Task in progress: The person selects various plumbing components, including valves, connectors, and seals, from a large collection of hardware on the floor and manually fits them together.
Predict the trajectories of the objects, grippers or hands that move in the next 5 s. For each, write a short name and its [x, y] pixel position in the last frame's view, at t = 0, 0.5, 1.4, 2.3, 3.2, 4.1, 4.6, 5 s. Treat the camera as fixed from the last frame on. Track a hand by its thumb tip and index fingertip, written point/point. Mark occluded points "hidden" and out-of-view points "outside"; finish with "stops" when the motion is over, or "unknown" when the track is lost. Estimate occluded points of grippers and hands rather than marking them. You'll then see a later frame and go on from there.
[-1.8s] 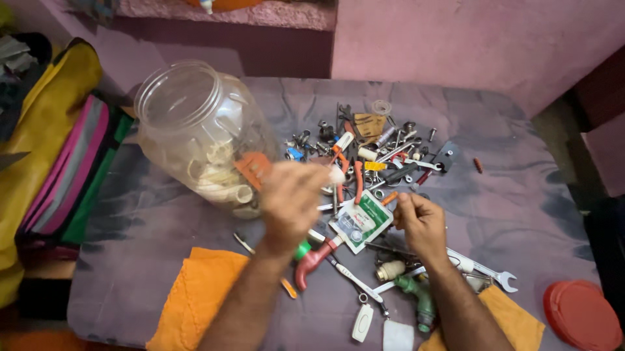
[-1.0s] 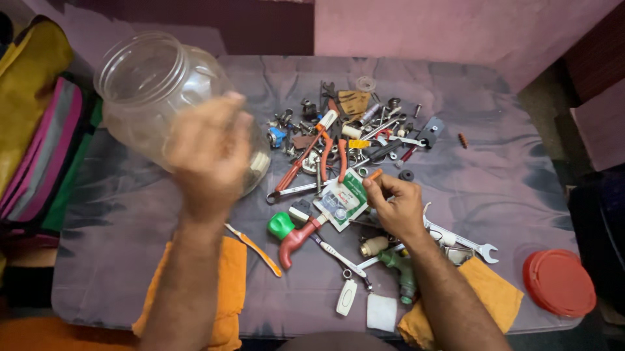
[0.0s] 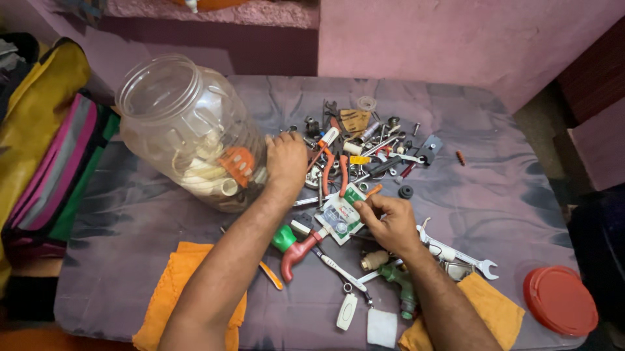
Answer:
blue plastic valve with metal ring: [324, 177] [346, 190] [352, 190] [349, 191] [343, 190] stops
pale green plastic tap: [401, 285] [401, 285] [401, 285] [401, 285] [401, 285] [400, 251] [399, 215] [391, 195]
left hand: [295, 148]/[290, 135] [342, 205]/[349, 165] [352, 201]/[352, 179] [348, 202]/[350, 183] [349, 201]/[346, 179] [346, 194]/[345, 176] stops
right hand: [358, 204]/[366, 214] [368, 190]/[366, 201] [360, 197]/[352, 202] [356, 207]/[349, 194] [453, 157]/[456, 150] [400, 259]/[405, 243] [398, 223]/[400, 207] [392, 204]/[392, 184]

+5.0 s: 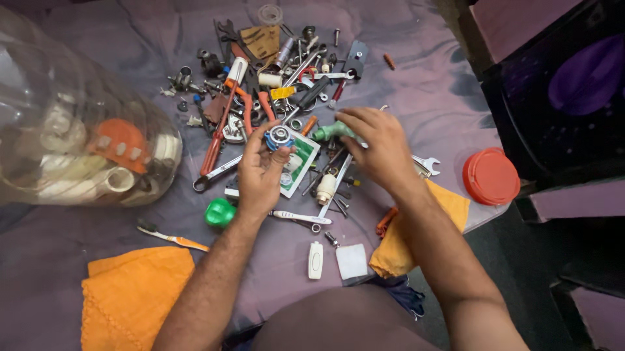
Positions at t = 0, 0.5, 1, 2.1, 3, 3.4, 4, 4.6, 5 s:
blue plastic valve with metal ring: [279, 138] [282, 140] [293, 144] [293, 148] [297, 149] stops
thin black screwdriver: hidden hidden [392, 161] [343, 159] [334, 155] [338, 155] [336, 160] [334, 163] [330, 164]
left hand: [288, 147]/[279, 123] [292, 151]/[283, 124] [307, 162]/[294, 126] [305, 164]/[295, 127] [310, 166]/[299, 129] [313, 168]/[299, 131] [311, 161]/[301, 123] [312, 163]/[300, 133] [315, 164]/[304, 135]
right hand: [342, 142]/[337, 118] [365, 187]/[362, 175] [387, 161]/[384, 145] [351, 160]/[344, 156] [339, 154]/[334, 148] [333, 160]/[334, 148] [339, 162]/[337, 154] [337, 165]/[334, 159] [336, 167]/[337, 166]

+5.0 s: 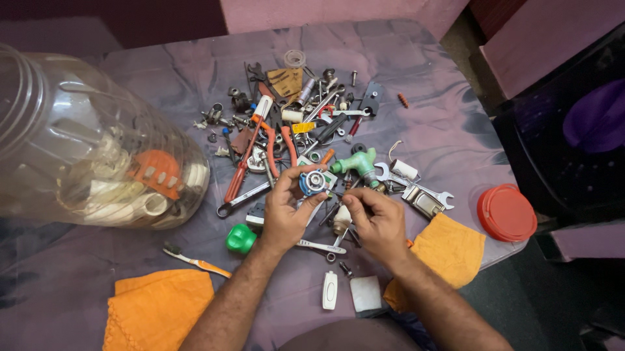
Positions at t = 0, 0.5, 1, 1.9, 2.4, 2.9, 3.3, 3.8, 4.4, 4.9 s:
blue plastic valve with metal ring: [312, 182] [311, 182] [312, 181] [309, 181] [307, 182] [317, 188] [316, 186] [318, 181] [309, 182] [287, 176]
thin black screwdriver: [340, 196] [338, 194] [338, 193] [340, 190] [350, 197] [351, 182] [411, 129] [382, 133] [350, 169] [329, 168]
steel valve stem bolt: hidden hidden hidden [311, 177] [310, 179] [354, 175] [410, 122] [392, 130] [370, 140] [370, 140]
left hand: [326, 195]/[316, 169] [324, 194]/[312, 169] [326, 194]/[314, 168] [322, 193]/[310, 168] [320, 195]/[309, 170] [328, 202]/[321, 175] [327, 200]/[319, 172] [326, 196]/[316, 169] [319, 198]/[305, 169] [300, 190]/[282, 163]
right hand: [346, 198]/[346, 197] [344, 197]/[347, 193] [342, 200]/[343, 193] [342, 196]/[347, 186] [337, 196]/[344, 181] [354, 186]/[353, 177] [405, 126]/[407, 115] [378, 139]/[376, 126] [356, 171]/[346, 163] [329, 172]/[332, 164]

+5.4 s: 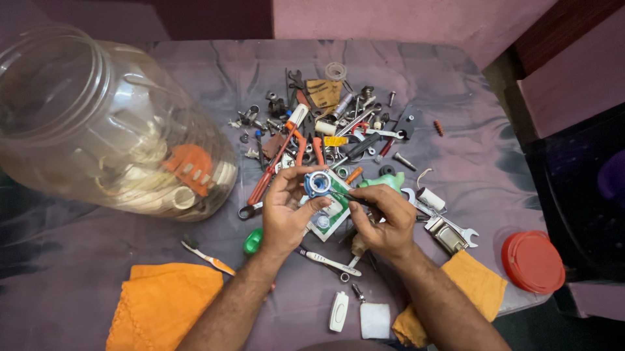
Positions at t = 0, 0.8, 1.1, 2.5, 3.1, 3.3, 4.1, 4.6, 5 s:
left hand: [328, 201]/[313, 172] [329, 201]/[313, 175] [329, 201]/[313, 174] [330, 201]/[316, 172] [320, 196]/[324, 164] [322, 195]/[324, 167] stops

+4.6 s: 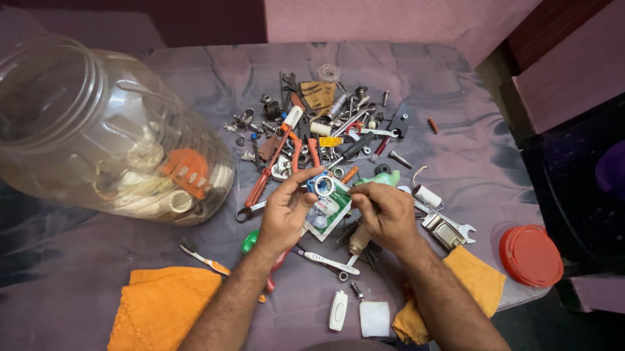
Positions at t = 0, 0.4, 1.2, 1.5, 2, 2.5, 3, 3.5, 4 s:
left hand: [317, 195]/[320, 171] [318, 197]/[320, 170] [318, 194]/[318, 170] [329, 204]/[318, 172] [326, 201]/[318, 172] [318, 195]/[317, 168] stops

